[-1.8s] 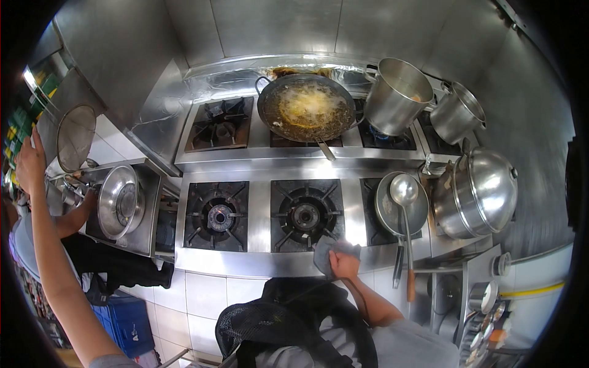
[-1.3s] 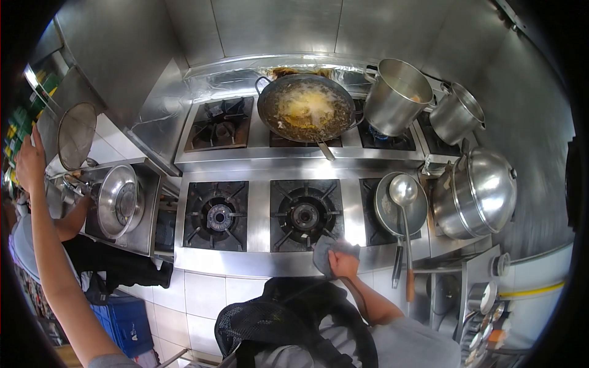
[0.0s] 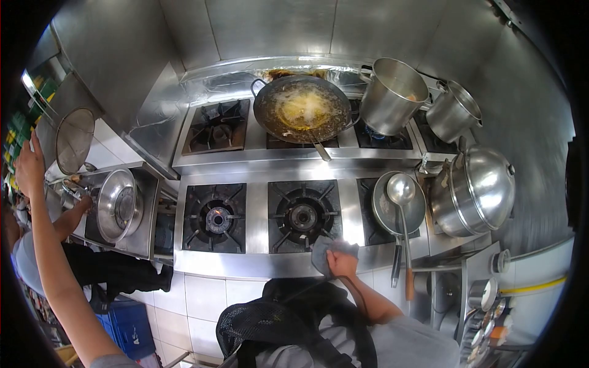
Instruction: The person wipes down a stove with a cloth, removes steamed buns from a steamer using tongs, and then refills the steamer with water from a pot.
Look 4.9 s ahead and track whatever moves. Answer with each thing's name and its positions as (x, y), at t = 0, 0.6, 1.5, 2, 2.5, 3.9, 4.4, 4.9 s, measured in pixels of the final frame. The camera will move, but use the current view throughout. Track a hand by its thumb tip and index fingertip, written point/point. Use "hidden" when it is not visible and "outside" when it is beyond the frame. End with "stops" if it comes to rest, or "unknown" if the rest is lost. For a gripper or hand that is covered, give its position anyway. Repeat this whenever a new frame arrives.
left hand: (31, 137)/(25, 143) (30, 138)/(24, 143) (33, 137)/(30, 142) (40, 132)/(35, 131) (273, 306)/(276, 293) (395, 333)/(388, 328) (501, 236)/(496, 230) (517, 175)/(511, 164)
right hand: (329, 252)/(334, 260) (329, 252)/(334, 259) (329, 252)/(335, 260) (347, 306)/(348, 309) outside unknown

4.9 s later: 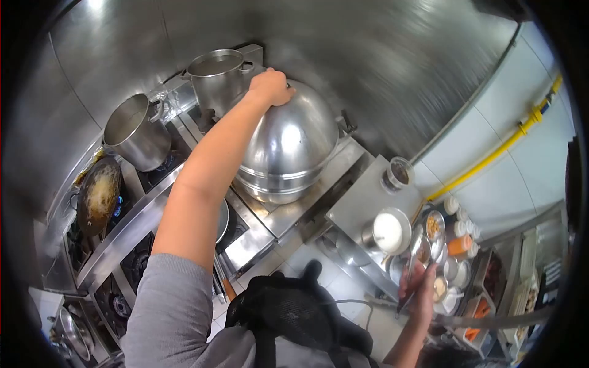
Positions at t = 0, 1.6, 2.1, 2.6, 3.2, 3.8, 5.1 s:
domed steel steamer lid: (287, 127) hidden hidden (236, 75) (274, 127) (269, 133) hidden
metal tongs: (416, 267) hidden hidden (365, 79) (433, 111) (444, 113) (431, 182)
bamboo basket of small buns: hidden (268, 112) (268, 112) (333, 71) (403, 90) (412, 91) (446, 193)
bamboo basket of large buns: hidden (300, 150) (300, 150) (356, 123) (414, 151) (425, 165) (373, 253)

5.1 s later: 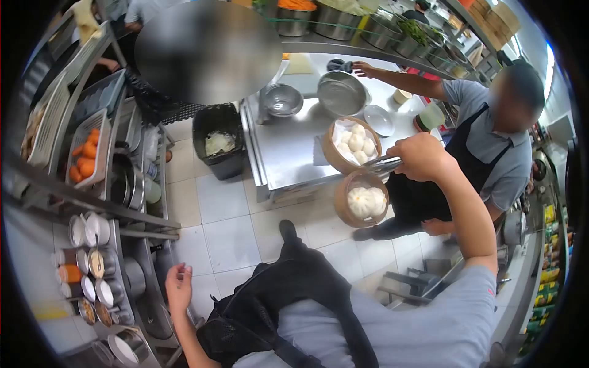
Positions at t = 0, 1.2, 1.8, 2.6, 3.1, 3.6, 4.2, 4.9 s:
metal tongs: (382, 165) (346, 155) (346, 137) (339, 168) (361, 147) (320, 145) (243, 144) (105, 126)
bamboo basket of small buns: (352, 144) (339, 144) (339, 128) (334, 130) (334, 130) (334, 130) (334, 130) hidden
bamboo basket of large buns: (362, 200) (327, 178) (332, 160) (329, 156) (343, 133) (331, 119) (304, 91) hidden
left hand: (188, 269)/(183, 266) (163, 265)/(159, 264) (159, 273)/(153, 273) (198, 253)/(190, 252) (195, 266)/(188, 267) (200, 308)/(194, 313) (221, 314)/(220, 321) (246, 353)/(253, 357)
right hand: (404, 171)/(397, 158) (358, 160)/(361, 154) (360, 139)/(361, 136) (350, 175)/(351, 170) (369, 153)/(366, 144) (337, 109)/(339, 102) (265, 156)/(248, 134) (115, 125)/(109, 107)

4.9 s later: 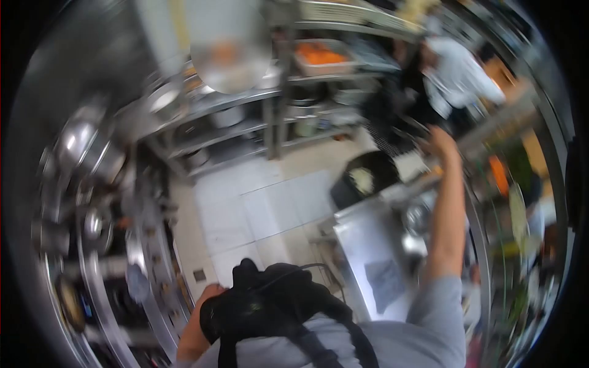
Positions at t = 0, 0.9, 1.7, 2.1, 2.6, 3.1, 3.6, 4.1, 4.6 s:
left hand: (228, 287)/(222, 292) (210, 287)/(215, 295) (233, 258)/(245, 263) (243, 233)/(254, 250) (250, 227)/(258, 244) (243, 220)/(252, 237) (230, 200)/(244, 213) stops
right hand: (421, 144)/(430, 128) (284, 239)/(287, 241) (144, 171)/(144, 163) (143, 169)/(142, 166) (139, 163)/(139, 162) (135, 169)/(138, 168) stops

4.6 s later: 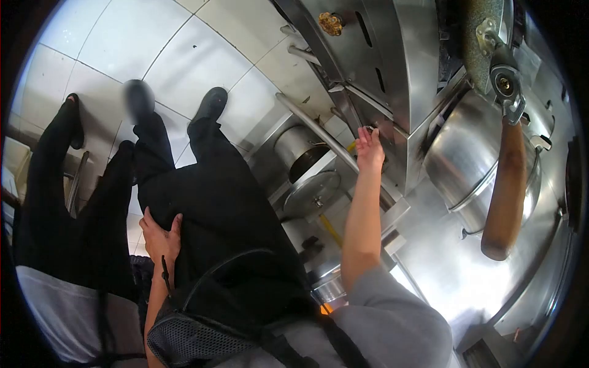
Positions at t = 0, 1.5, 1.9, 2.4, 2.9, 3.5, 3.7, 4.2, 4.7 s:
domed steel steamer lid: (525, 193) (525, 193) (525, 193) (525, 193) (525, 193) (501, 185) (504, 190) (552, 161) (532, 118)
left hand: (177, 216)/(145, 208) (127, 174)/(107, 153) (97, 95)/(85, 82) (226, 132)/(222, 113) (144, 129)/(134, 102) outside/(106, 15) (157, 55)/(128, 78) (142, 138)/(126, 151) (203, 249)/(188, 250)
right hand: (377, 130)/(371, 128) (302, 159)/(283, 151) (288, 159)/(279, 150) (286, 161)/(286, 155) (302, 168)/(297, 160) (530, 232)/(526, 227) (531, 237)/(527, 233) (560, 215)/(557, 211) (555, 163)/(556, 158)

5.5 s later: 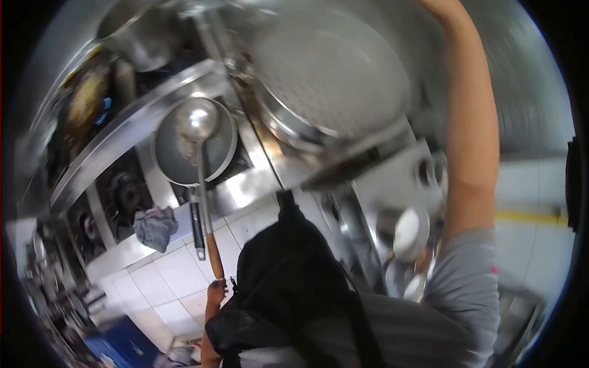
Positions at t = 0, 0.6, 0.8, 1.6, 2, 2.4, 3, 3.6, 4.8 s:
steel water pot: (330, 206) (330, 206) (330, 206) (330, 206) (332, 209) (328, 212) (313, 229) (319, 287) (443, 167)
left hand: (225, 280)/(225, 283) (267, 264)/(260, 264) (282, 258)/(274, 261) (320, 211)/(316, 204) (330, 201)/(329, 201) (318, 203)/(316, 211) (292, 218)/(290, 227) (271, 267)/(271, 278) (384, 138)/(399, 168)
right hand: outside (353, 275)/(349, 268) (349, 274)/(346, 272) (340, 239)/(340, 238) (351, 227)/(350, 226) (351, 226)/(351, 225) (332, 235)/(331, 236) (364, 270)/(364, 275) (477, 129)/(474, 131)

